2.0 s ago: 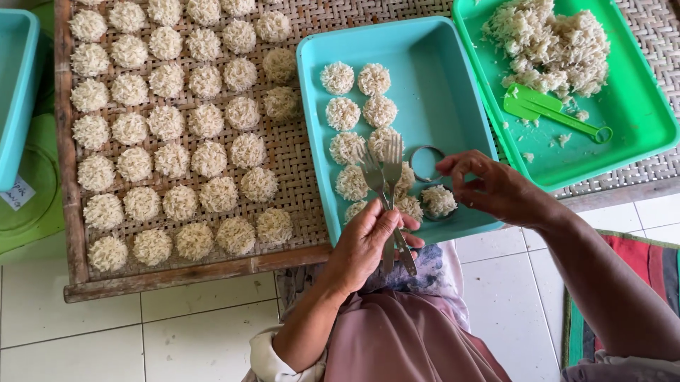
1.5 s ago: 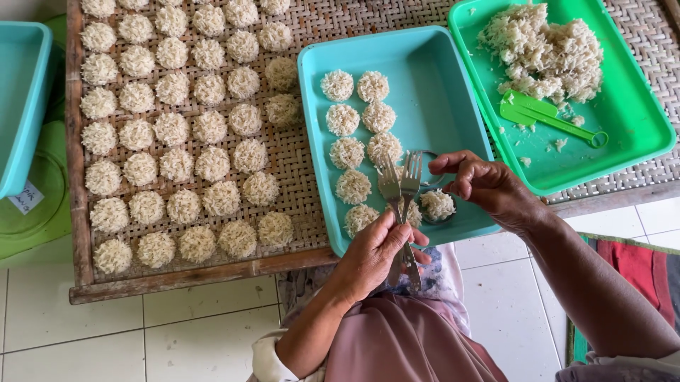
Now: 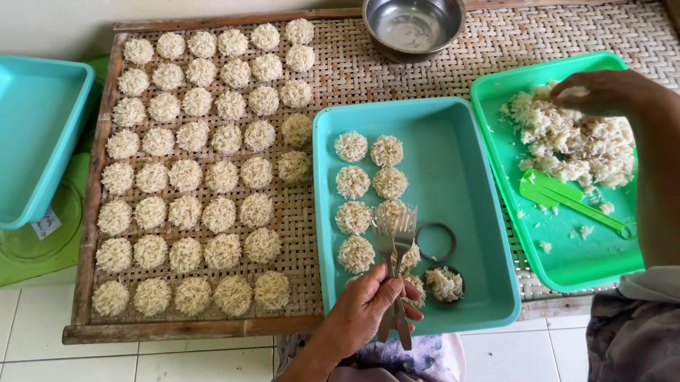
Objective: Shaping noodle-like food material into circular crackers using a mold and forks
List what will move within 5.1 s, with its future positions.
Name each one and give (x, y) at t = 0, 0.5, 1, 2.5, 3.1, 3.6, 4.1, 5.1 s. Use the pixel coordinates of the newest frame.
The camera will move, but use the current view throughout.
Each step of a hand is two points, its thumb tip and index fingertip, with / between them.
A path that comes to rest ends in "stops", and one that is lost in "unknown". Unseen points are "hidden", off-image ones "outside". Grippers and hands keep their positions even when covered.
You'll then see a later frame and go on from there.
metal fork: (393, 278) (397, 287) (388, 294) (414, 262) (432, 268) (582, 318) (522, 298) (519, 283)
metal fork: (397, 271) (400, 280) (392, 287) (414, 264) (424, 272) (398, 270) (408, 270) (414, 260)
small clump of noodle-like food: (563, 97) (592, 101) (516, 195) (443, 251) stops
left hand: (399, 281)/(411, 293) (404, 292)/(412, 305) (395, 305)/(400, 309) (426, 284)/(422, 285) (457, 293)/(447, 291) (388, 287)/(396, 273) (402, 282)/(410, 260) (408, 269)/(420, 254)
right hand: (552, 106)/(557, 96) (580, 120)/(591, 91) (514, 217)/(500, 195) (425, 320)/(429, 302) (465, 309)/(468, 305) (628, 328)/(646, 326) (549, 303)/(555, 298) (537, 294)/(529, 291)

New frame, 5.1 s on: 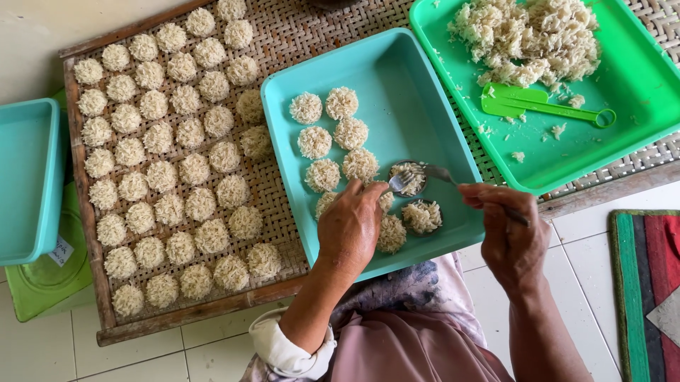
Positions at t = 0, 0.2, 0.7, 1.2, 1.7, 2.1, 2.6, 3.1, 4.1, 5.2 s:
metal fork: (467, 189) (463, 186) (459, 189) (446, 191) (461, 186) (463, 191) (453, 190) (460, 188) (460, 186) (470, 187)
metal fork: (377, 195) (378, 191) (379, 191) (361, 193) (372, 192) (371, 193) (375, 195) (377, 194) (367, 192) (370, 196)
left hand: (373, 205)/(383, 188) (374, 202)/(383, 187) (380, 200)/(388, 185) (354, 205)/(363, 187) (367, 202)/(376, 187) (368, 201)/(378, 186) (371, 204)/(383, 189) (371, 204)/(380, 183) (359, 197)/(373, 182) (363, 204)/(374, 188)
right hand: (485, 194)/(478, 194) (480, 190)/(474, 190) (479, 198)/(471, 197) (461, 195)/(457, 194) (480, 193)/(471, 195) (484, 195)/(475, 196) (472, 192)/(466, 195) (480, 194)/(483, 193) (482, 185)/(475, 190) (493, 184)/(496, 183)

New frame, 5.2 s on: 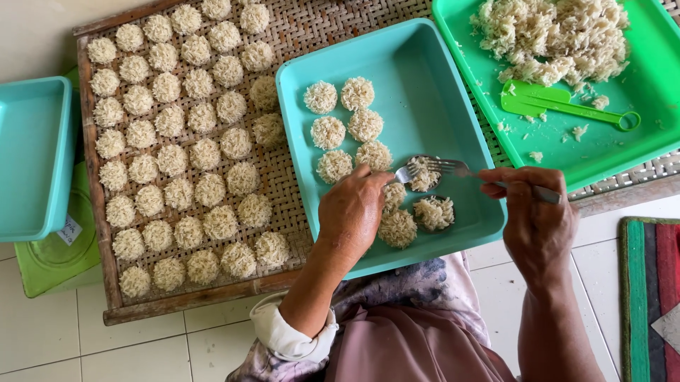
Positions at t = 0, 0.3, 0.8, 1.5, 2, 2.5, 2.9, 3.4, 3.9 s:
metal fork: (487, 178) (481, 188) (479, 190) (468, 186) (462, 180) (484, 193) (479, 170) (470, 170) (473, 170)
metal fork: (382, 185) (385, 194) (391, 194) (372, 194) (376, 196) (377, 196) (376, 198) (385, 188) (381, 185)
left hand: (375, 192)/(387, 176) (377, 200)/(388, 184) (383, 200)/(397, 188) (367, 202)/(377, 185) (369, 205)/(379, 190) (370, 201)/(383, 187) (368, 205)/(382, 191) (375, 191)/(389, 178) (372, 191)/(384, 176)
right hand: (511, 176)/(514, 175) (504, 187)/(505, 185) (498, 189)/(501, 188) (490, 187)/(491, 186) (482, 180)/(483, 179) (509, 191)/(509, 187) (501, 168)/(503, 166) (492, 168)/(490, 167) (495, 169)/(495, 168)

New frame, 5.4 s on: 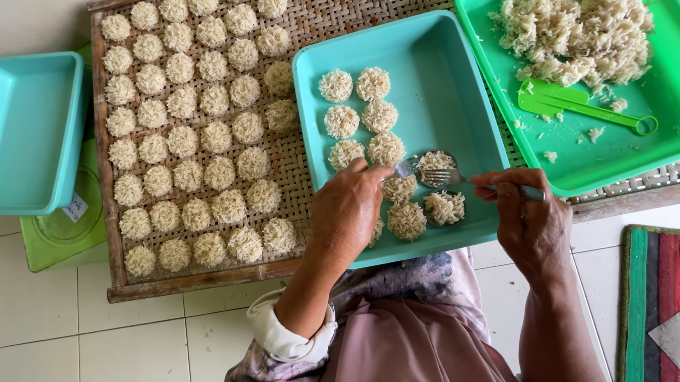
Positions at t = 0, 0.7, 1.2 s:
metal fork: (483, 184) (510, 185) (477, 190)
metal fork: (382, 179) (393, 192) (378, 183)
left hand: (375, 186)/(387, 169) (384, 196)/(400, 183) (373, 191)/(381, 175)
right hand: (503, 180)/(500, 180) (538, 185)/(537, 185) (494, 188)/(495, 185)

